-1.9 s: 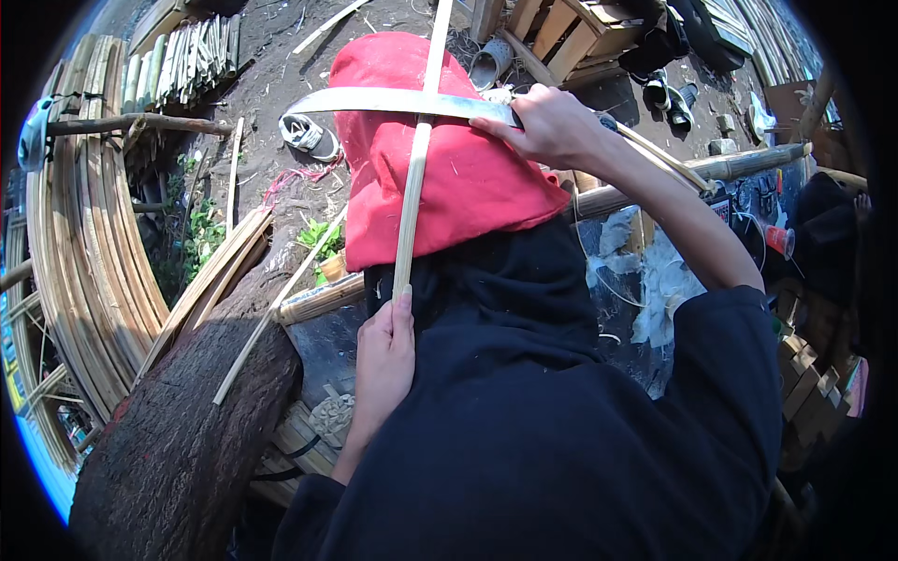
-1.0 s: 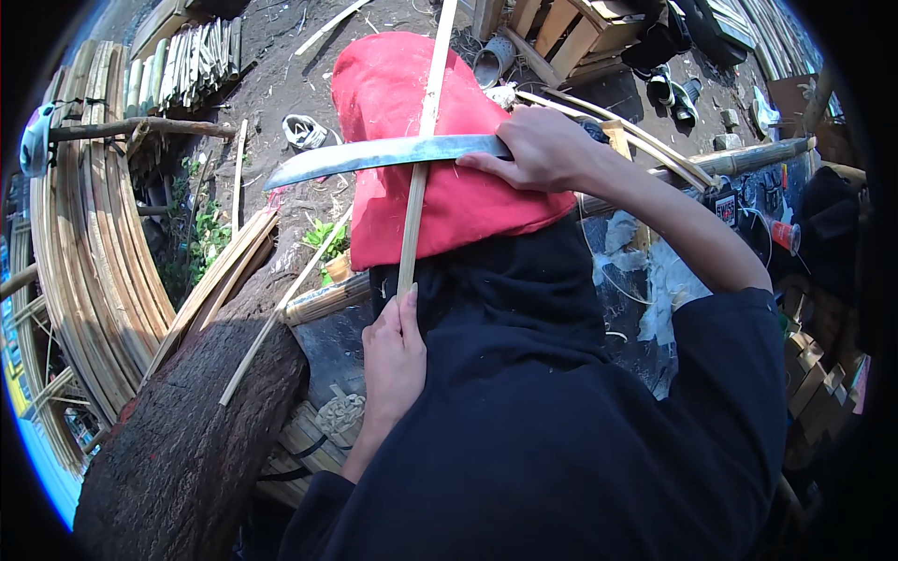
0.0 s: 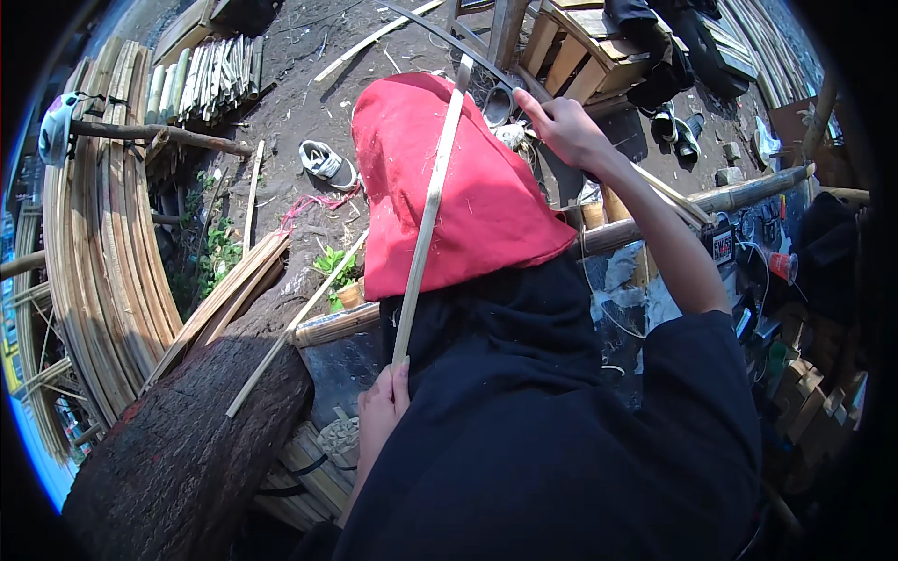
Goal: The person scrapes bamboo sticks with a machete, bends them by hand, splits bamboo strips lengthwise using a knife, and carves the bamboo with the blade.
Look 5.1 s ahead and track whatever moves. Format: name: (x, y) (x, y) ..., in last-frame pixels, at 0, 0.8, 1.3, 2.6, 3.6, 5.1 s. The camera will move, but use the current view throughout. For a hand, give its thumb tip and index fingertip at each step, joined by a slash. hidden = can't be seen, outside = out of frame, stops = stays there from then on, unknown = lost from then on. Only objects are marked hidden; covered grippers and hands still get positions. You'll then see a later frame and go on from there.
machete with black handle: (480, 59) (448, 160) (506, 48) (467, 107) (634, 99) (578, 250)
long thin bamboo strip: (428, 224) (425, 207) (434, 203) (440, 182) (471, 117) (508, 112)
left hand: (401, 365)/(405, 375) (407, 342)/(411, 355) (411, 345)/(417, 378) (413, 295)/(409, 337) (395, 252)/(381, 264) (498, 138)/(469, 140)
right hand: (514, 97)/(549, 141) (478, 176)/(532, 169) (534, 86)/(563, 136) (488, 133)/(542, 146) (612, 129)/(577, 152) (572, 309)/(591, 301)

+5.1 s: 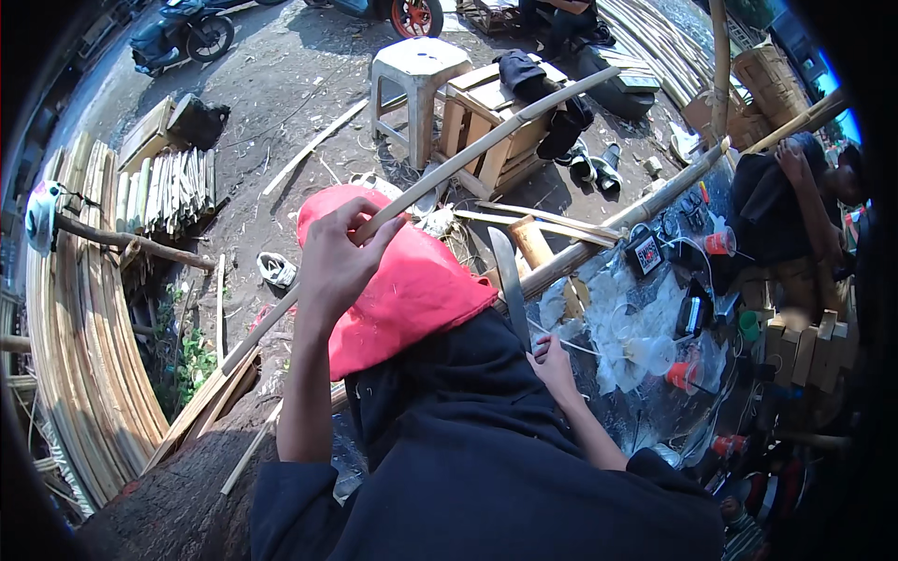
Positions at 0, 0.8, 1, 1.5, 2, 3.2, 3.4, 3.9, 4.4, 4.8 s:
long thin bamboo strip: (407, 199) (284, 199) (288, 142) (286, 112) (383, 171) (421, 205) (429, 198) (405, 206) (386, 202) (383, 227)
left hand: (402, 221)/(383, 228) (269, 224)/(251, 191) (139, 257)/(122, 240) (123, 256)/(123, 278) (158, 287)/(155, 296) (146, 265)/(158, 287) (135, 277)/(143, 280) (211, 213)/(246, 192) (236, 205)/(248, 191) (195, 266)/(206, 254)
right hand: (525, 355)/(541, 343) (556, 139)/(559, 138) (560, 105)/(566, 108) (537, 47)/(553, 56) (549, 138)/(562, 133) (609, 158)/(609, 171) (630, 143)/(625, 156) (623, 206)/(618, 219) (658, 221)/(645, 214) (641, 194)/(628, 194)

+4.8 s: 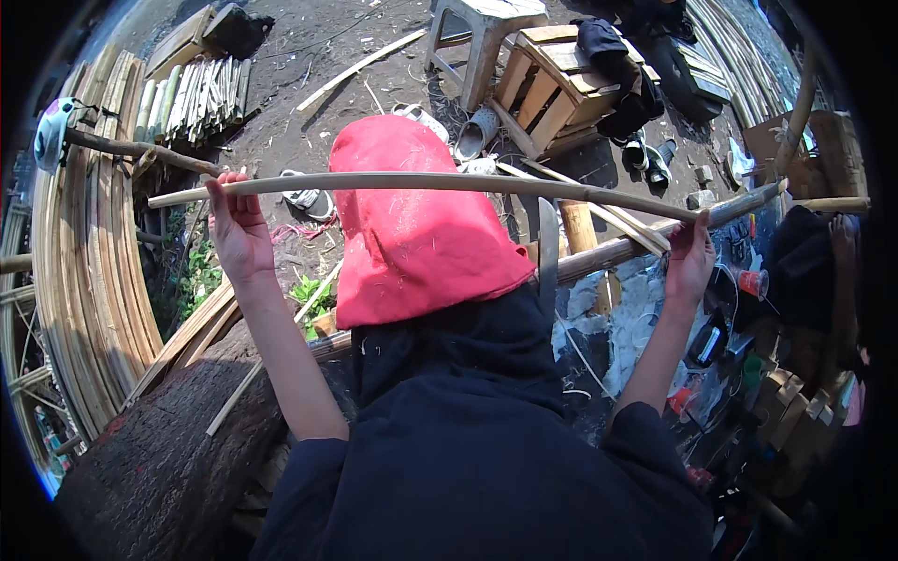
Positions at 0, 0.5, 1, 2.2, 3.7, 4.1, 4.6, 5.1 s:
machete with black handle: (549, 266) (549, 266) (549, 266) (551, 287) (566, 206) (431, 240) (417, 243) (419, 259)
long thin bamboo strip: (435, 181) (508, 213) (505, 224) (462, 237) (420, 250) (412, 260) (413, 240) (411, 245)
left hand: (206, 191)/(221, 177) (176, 236)/(189, 220) (174, 268)/(181, 254) (430, 288)/(422, 295) (399, 315)/(403, 327) (403, 321)/(406, 338) (403, 284)/(405, 308) (400, 299)/(398, 316)
right hand: (705, 219)/(692, 213) (738, 229)/(726, 224) (727, 224)/(705, 211) (558, 398)/(560, 392) (556, 308)/(561, 296) (485, 280)/(512, 248) (467, 266)/(513, 248) (467, 267)/(513, 243)

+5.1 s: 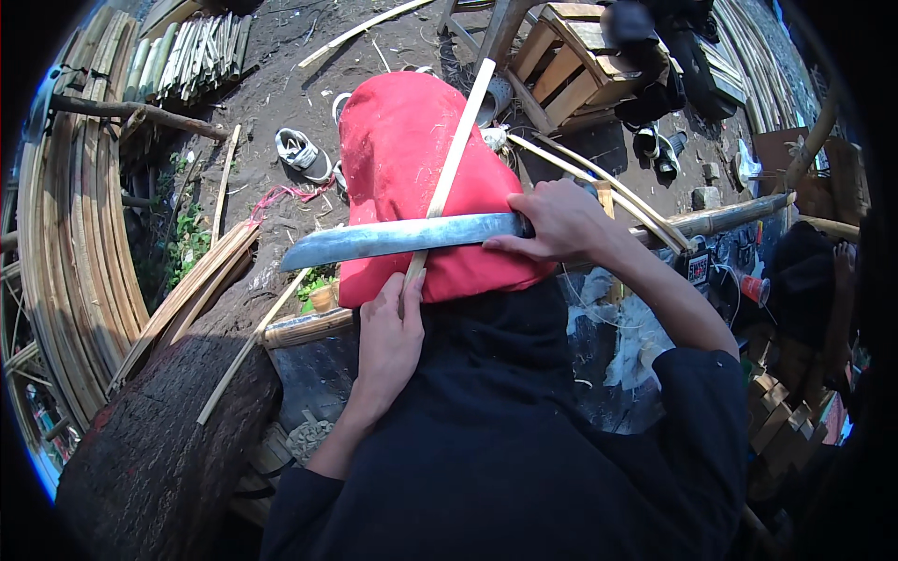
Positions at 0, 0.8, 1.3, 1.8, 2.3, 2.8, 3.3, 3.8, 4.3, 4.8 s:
machete with black handle: (438, 233) (460, 147) (477, 135) (448, 234) (481, 139) (489, 135) (483, 168) (512, 135) (484, 216) (531, 131)
long thin bamboo strip: (432, 217) (412, 242) (415, 225) (416, 213) (408, 233) (406, 237) (408, 233) (412, 234) stops
left hand: (416, 278)/(412, 296) (385, 335)/(387, 350) (391, 302)/(388, 304) (388, 301)/(389, 304) (386, 317)/(386, 325) (375, 325)/(375, 337) (380, 309)/(381, 337) (390, 295)/(392, 327) (394, 291)/(396, 323) (387, 290)/(386, 324)
right hand: (492, 247)/(540, 224) (509, 181)/(537, 174) (523, 184)/(554, 202) (508, 256)/(549, 243) (530, 184)/(560, 197) (538, 180)/(567, 197) (549, 202)/(571, 195) (566, 181)/(572, 190) (564, 240)/(567, 238) (591, 188)/(593, 199)

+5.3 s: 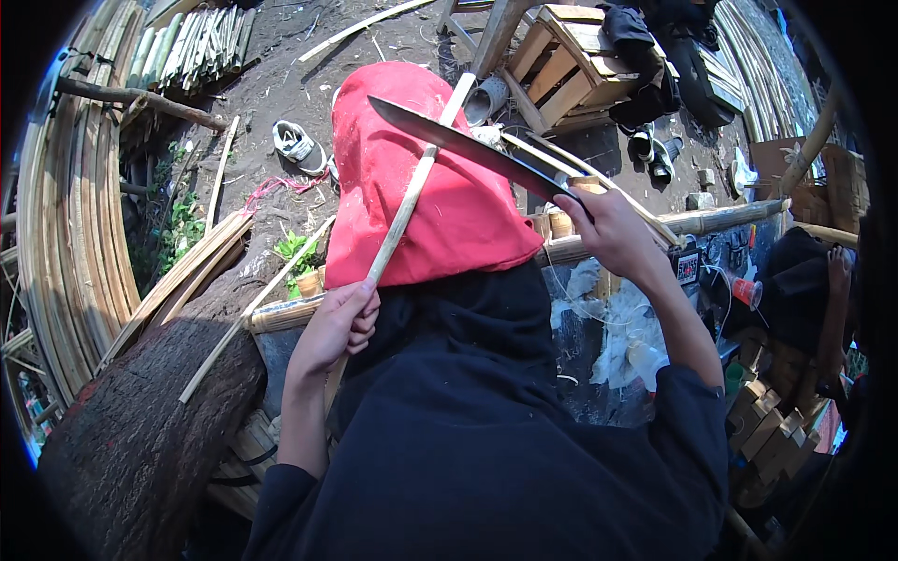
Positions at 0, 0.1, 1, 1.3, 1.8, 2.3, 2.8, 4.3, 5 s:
machete with black handle: (488, 157) (474, 192) (522, 119) (488, 144) (475, 177) (480, 175) (527, 117) (579, 129) (505, 141)
long thin bamboo strip: (401, 217) (401, 218) (408, 208) (407, 210) (406, 221) (406, 215) (410, 210) (415, 213) (396, 260)
left hand: (368, 278)/(362, 312) (370, 283)/(366, 316) (373, 287)/(371, 306) (378, 280)/(377, 311) (386, 264)/(388, 298) (380, 280)/(378, 307) (382, 277)/(378, 312) (396, 256)/(395, 292) (276, 477)/(285, 496)
right hand: (565, 198)/(566, 205) (551, 222)/(554, 224) (564, 171)/(565, 182) (554, 187)/(556, 196) (551, 219)/(552, 220) (559, 216)/(564, 215) (579, 172)/(578, 181) (615, 194)/(614, 199) (556, 196)/(558, 199)

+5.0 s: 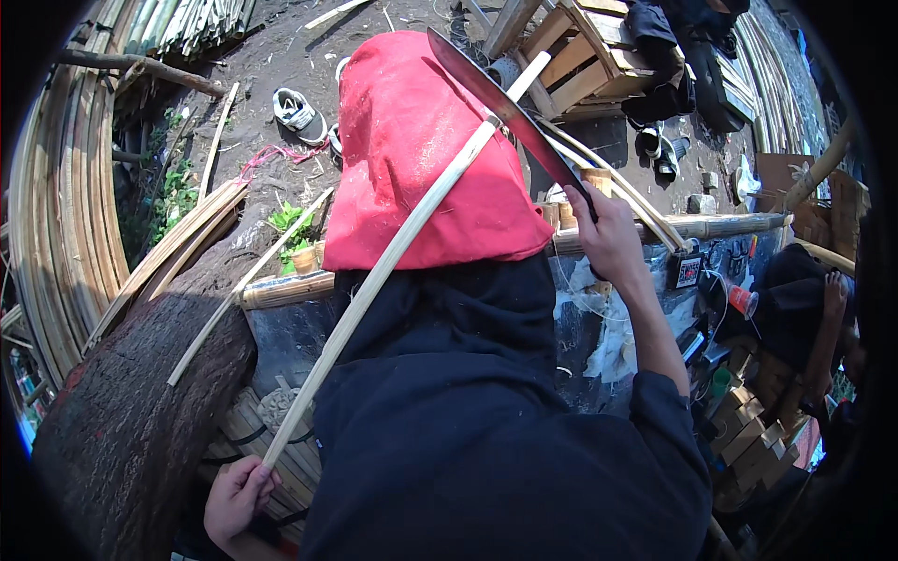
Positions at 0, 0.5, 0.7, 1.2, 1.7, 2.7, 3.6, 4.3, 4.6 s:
machete with black handle: (525, 129) (539, 140) (551, 131) (517, 167) (571, 113) (530, 119) (554, 92) (521, 107) (519, 106)
long thin bamboo strip: (400, 241) (411, 201) (414, 197) (414, 192) (410, 197) (416, 178) stops
left hand: (266, 464)/(276, 483) (274, 385)/(278, 409) (278, 383)/(281, 406) (274, 373)/(278, 396) (271, 369)/(275, 393) (260, 349)/(262, 368) (257, 338)/(256, 354) (252, 326)/(251, 338) (243, 330)/(243, 341)
right hand: (572, 191)/(572, 194) (588, 205)/(586, 210) (598, 196)/(598, 208) (571, 222)/(571, 225) (595, 165)/(594, 186) (553, 147)/(554, 186) (566, 118)/(560, 156) (538, 130)/(538, 171) (538, 130)/(538, 170)

